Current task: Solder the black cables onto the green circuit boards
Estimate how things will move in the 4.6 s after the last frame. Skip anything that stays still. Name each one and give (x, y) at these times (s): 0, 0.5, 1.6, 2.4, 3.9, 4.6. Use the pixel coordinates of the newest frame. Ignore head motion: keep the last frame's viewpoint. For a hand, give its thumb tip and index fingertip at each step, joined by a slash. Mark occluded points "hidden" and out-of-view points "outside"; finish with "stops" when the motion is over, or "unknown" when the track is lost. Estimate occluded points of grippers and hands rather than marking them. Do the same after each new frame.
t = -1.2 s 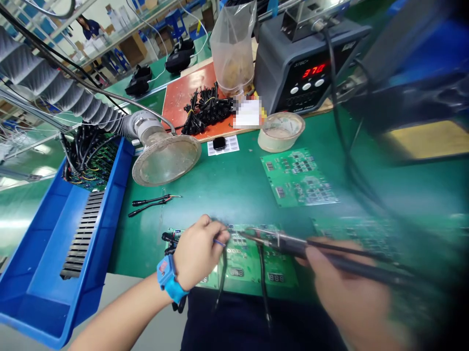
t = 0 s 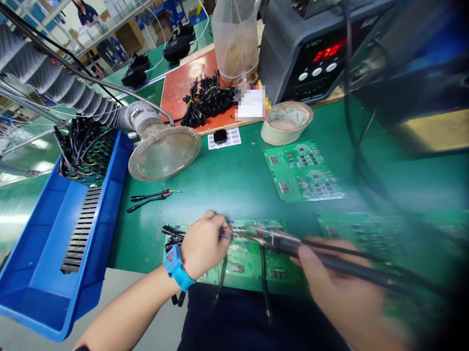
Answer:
soldering iron: (314, 253) (322, 246) (325, 251) (320, 252) (325, 248) (324, 250)
short black cable: (219, 235) (219, 236) (221, 242) (221, 239) (238, 257) (239, 254)
left hand: (224, 230)/(226, 235) (223, 231)/(226, 236) (226, 236)/(232, 235) (227, 234)/(232, 238) (234, 241)/(238, 239) (233, 239)/(236, 246)
right hand: (299, 244)/(302, 248) (315, 238)/(316, 241) (312, 239)/(317, 243) (307, 241)/(310, 251) (319, 238)/(322, 245) (317, 242)/(323, 250)

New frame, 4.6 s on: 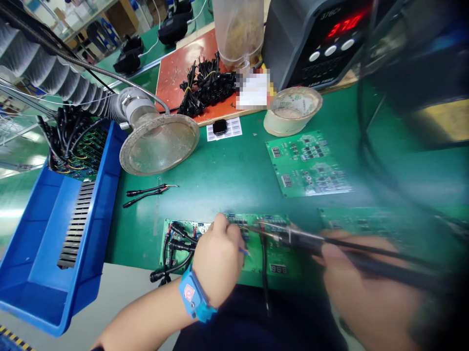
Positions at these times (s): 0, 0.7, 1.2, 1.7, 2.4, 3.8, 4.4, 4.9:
soldering iron: (330, 248) hidden hidden (404, 253) (387, 252) (397, 252) (397, 254) (391, 254)
short black cable: (238, 250) (216, 211) (213, 206) (250, 225) (252, 225) (248, 227) hidden hidden
left hand: (232, 234)/(236, 241) (237, 209)/(226, 223) (228, 205)/(231, 205) (265, 231)/(268, 231) (267, 227)/(266, 232) (267, 225)/(269, 228) (269, 232)/(272, 236) (272, 230)/(269, 234)

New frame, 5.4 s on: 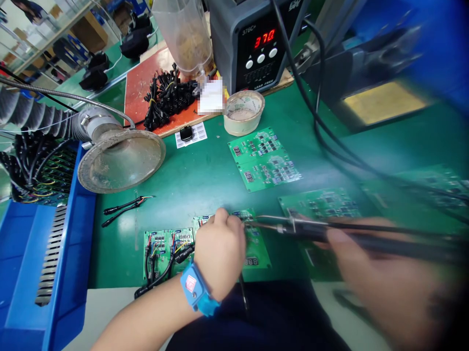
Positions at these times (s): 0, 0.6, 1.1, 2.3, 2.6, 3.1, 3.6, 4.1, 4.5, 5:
soldering iron: (326, 232) (332, 226) (331, 227) (358, 215) (366, 211) (338, 215) (459, 164) outside (396, 60) (396, 60)
green circuit board with cables: (236, 243) (236, 243) (236, 243) (236, 243) (236, 243) (236, 243) (236, 243) (236, 243) (236, 243) (224, 238)
short black cable: hidden (237, 230) (202, 254) (198, 250) (192, 243) (194, 245) (194, 234) (219, 184) stops
left hand: (236, 226)/(236, 229) (243, 232)/(242, 223) (238, 235)/(244, 232) (240, 232)/(241, 236) (240, 227)/(238, 233) (241, 229)/(239, 233) (243, 224)/(237, 231) (204, 256)/(206, 227) (200, 264)/(196, 219) (196, 212)/(188, 189)
right hand: (332, 226)/(330, 232) (339, 219)/(347, 220) (339, 219)/(341, 224) unknown

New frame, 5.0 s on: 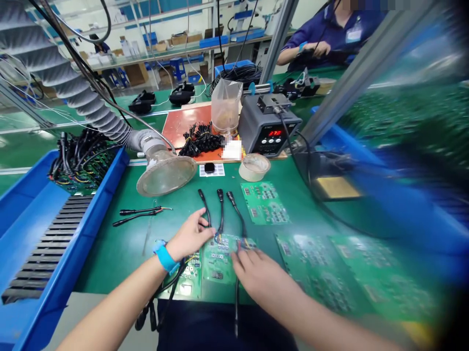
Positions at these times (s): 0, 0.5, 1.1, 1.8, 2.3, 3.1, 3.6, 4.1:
green circuit board with cables: (229, 260) (227, 260) (236, 262) (242, 253) stops
left hand: (215, 229)/(206, 210) (216, 234)/(212, 221) (217, 237)/(217, 236) unknown
right hand: (245, 266)/(234, 254) (241, 263)/(241, 265) (245, 263)/(241, 243) (208, 240)/(215, 230) (174, 287)/(174, 270) (175, 279)/(176, 250) (188, 289)/(189, 243) (207, 297)/(192, 256)

